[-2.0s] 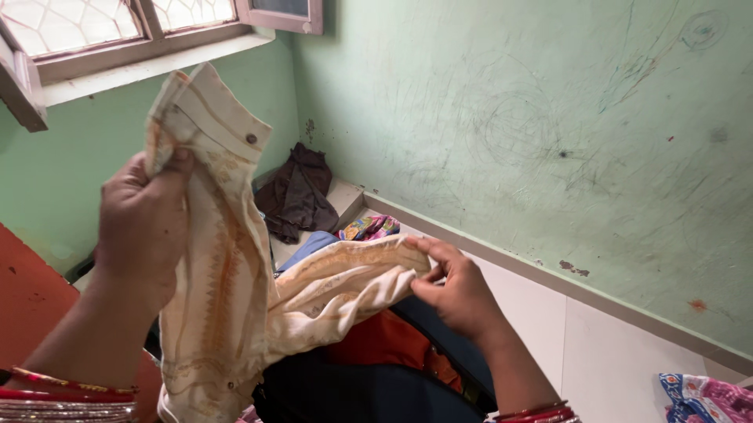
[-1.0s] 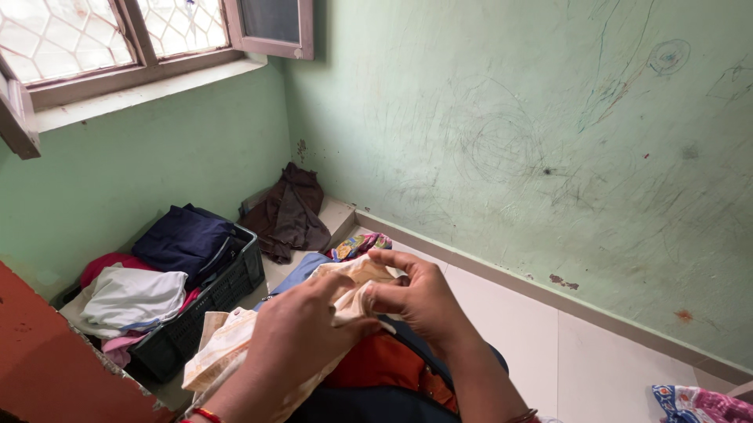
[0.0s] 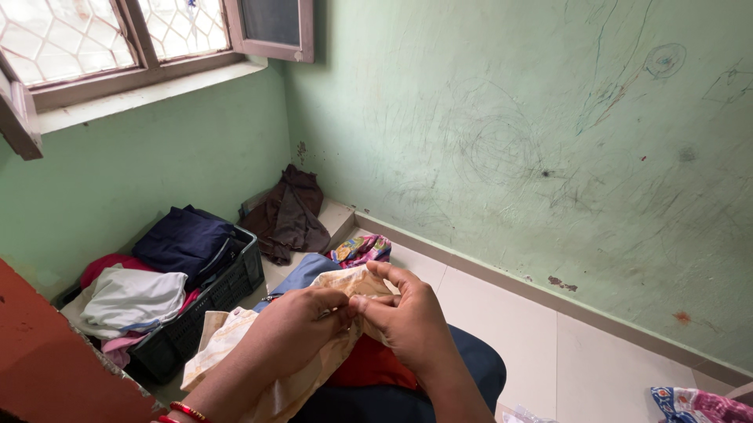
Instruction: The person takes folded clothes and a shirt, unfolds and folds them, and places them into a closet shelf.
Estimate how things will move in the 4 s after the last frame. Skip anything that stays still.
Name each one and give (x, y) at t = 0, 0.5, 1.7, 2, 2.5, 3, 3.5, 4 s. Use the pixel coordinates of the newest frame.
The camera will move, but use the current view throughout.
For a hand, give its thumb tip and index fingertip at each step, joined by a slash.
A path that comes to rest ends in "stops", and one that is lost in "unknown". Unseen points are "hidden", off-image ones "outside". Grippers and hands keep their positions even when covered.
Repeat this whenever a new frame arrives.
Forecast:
cream patterned shirt: (318, 358) (259, 314) (321, 319) (306, 317) (321, 292) (367, 264) (341, 304) (334, 333)
left hand: (352, 312)/(348, 310) (179, 220)/(191, 159) (238, 268)/(266, 238) (317, 258)/(341, 234) (325, 235)/(324, 208) (287, 276)/(295, 259) (249, 343)/(261, 325) (232, 353)/(232, 329)
right hand: (356, 299)/(363, 265) (435, 262)/(436, 240) (472, 348)/(462, 332) (311, 343)/(306, 276) (348, 255)/(342, 245) (426, 237)/(411, 232) (412, 270)/(405, 265) (456, 307)/(482, 307)

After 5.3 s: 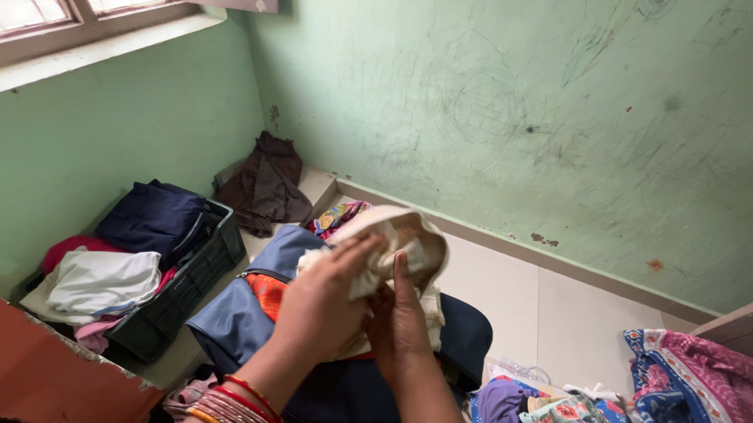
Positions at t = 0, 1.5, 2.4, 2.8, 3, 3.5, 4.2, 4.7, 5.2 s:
cream patterned shirt: (382, 258) (304, 294) hidden hidden hidden hidden hidden hidden hidden
left hand: (357, 300)/(375, 236) (309, 246)/(317, 204) unknown
right hand: (402, 261)/(375, 255) (322, 262)/(389, 154) unknown

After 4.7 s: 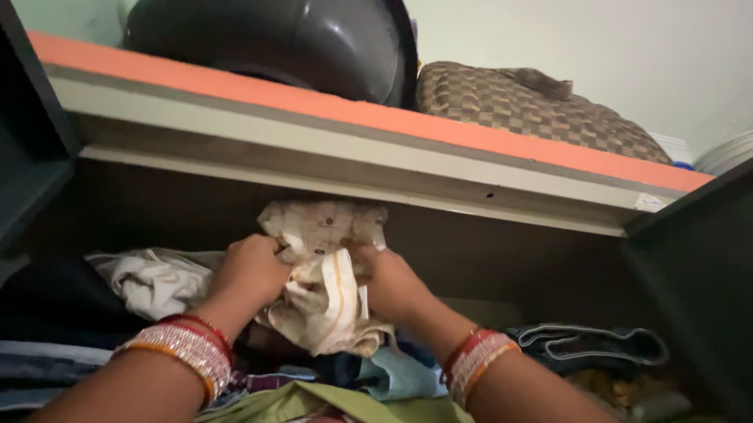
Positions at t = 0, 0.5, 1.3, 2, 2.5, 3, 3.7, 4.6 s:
cream patterned shirt: (326, 280) (319, 310) (323, 329) (316, 296) (321, 275) hidden hidden hidden
left hand: (295, 263)/(284, 251) (270, 281)/(284, 261) (271, 347)/(277, 341) (283, 257)/(285, 249) (499, 374)/(468, 347) outside unknown
right hand: (341, 289)/(347, 252) (354, 315)/(354, 307) (347, 347)/(345, 334) (373, 347)/(380, 310) (503, 411)/(496, 378) unknown

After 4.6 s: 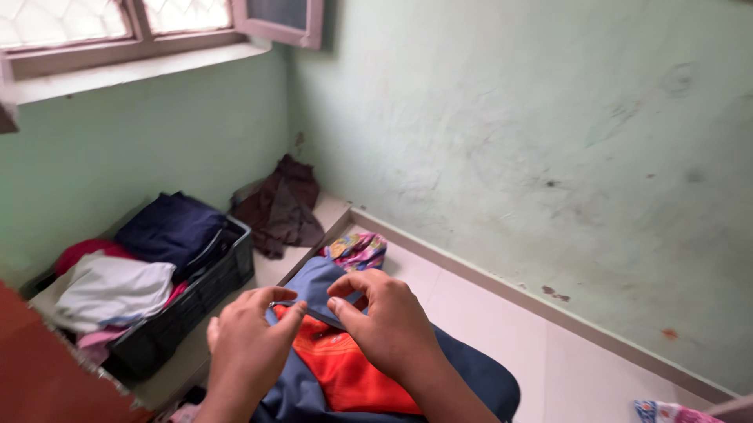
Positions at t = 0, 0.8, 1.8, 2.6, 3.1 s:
orange embroidered garment: (341, 370) (341, 370) (336, 354) (344, 379) (332, 375)
navy blue duffel bag: (453, 376) (424, 352) (434, 356) (426, 348) (426, 348)
left hand: (301, 306)/(289, 299) (262, 336)/(266, 317) (290, 338)/(287, 319) (311, 409)/(302, 339) (309, 407)/(295, 338)
right hand: (333, 304)/(337, 296) (348, 313)/(335, 315) (362, 314)/(350, 302) (348, 350)/(369, 327) (333, 385)/(348, 323)

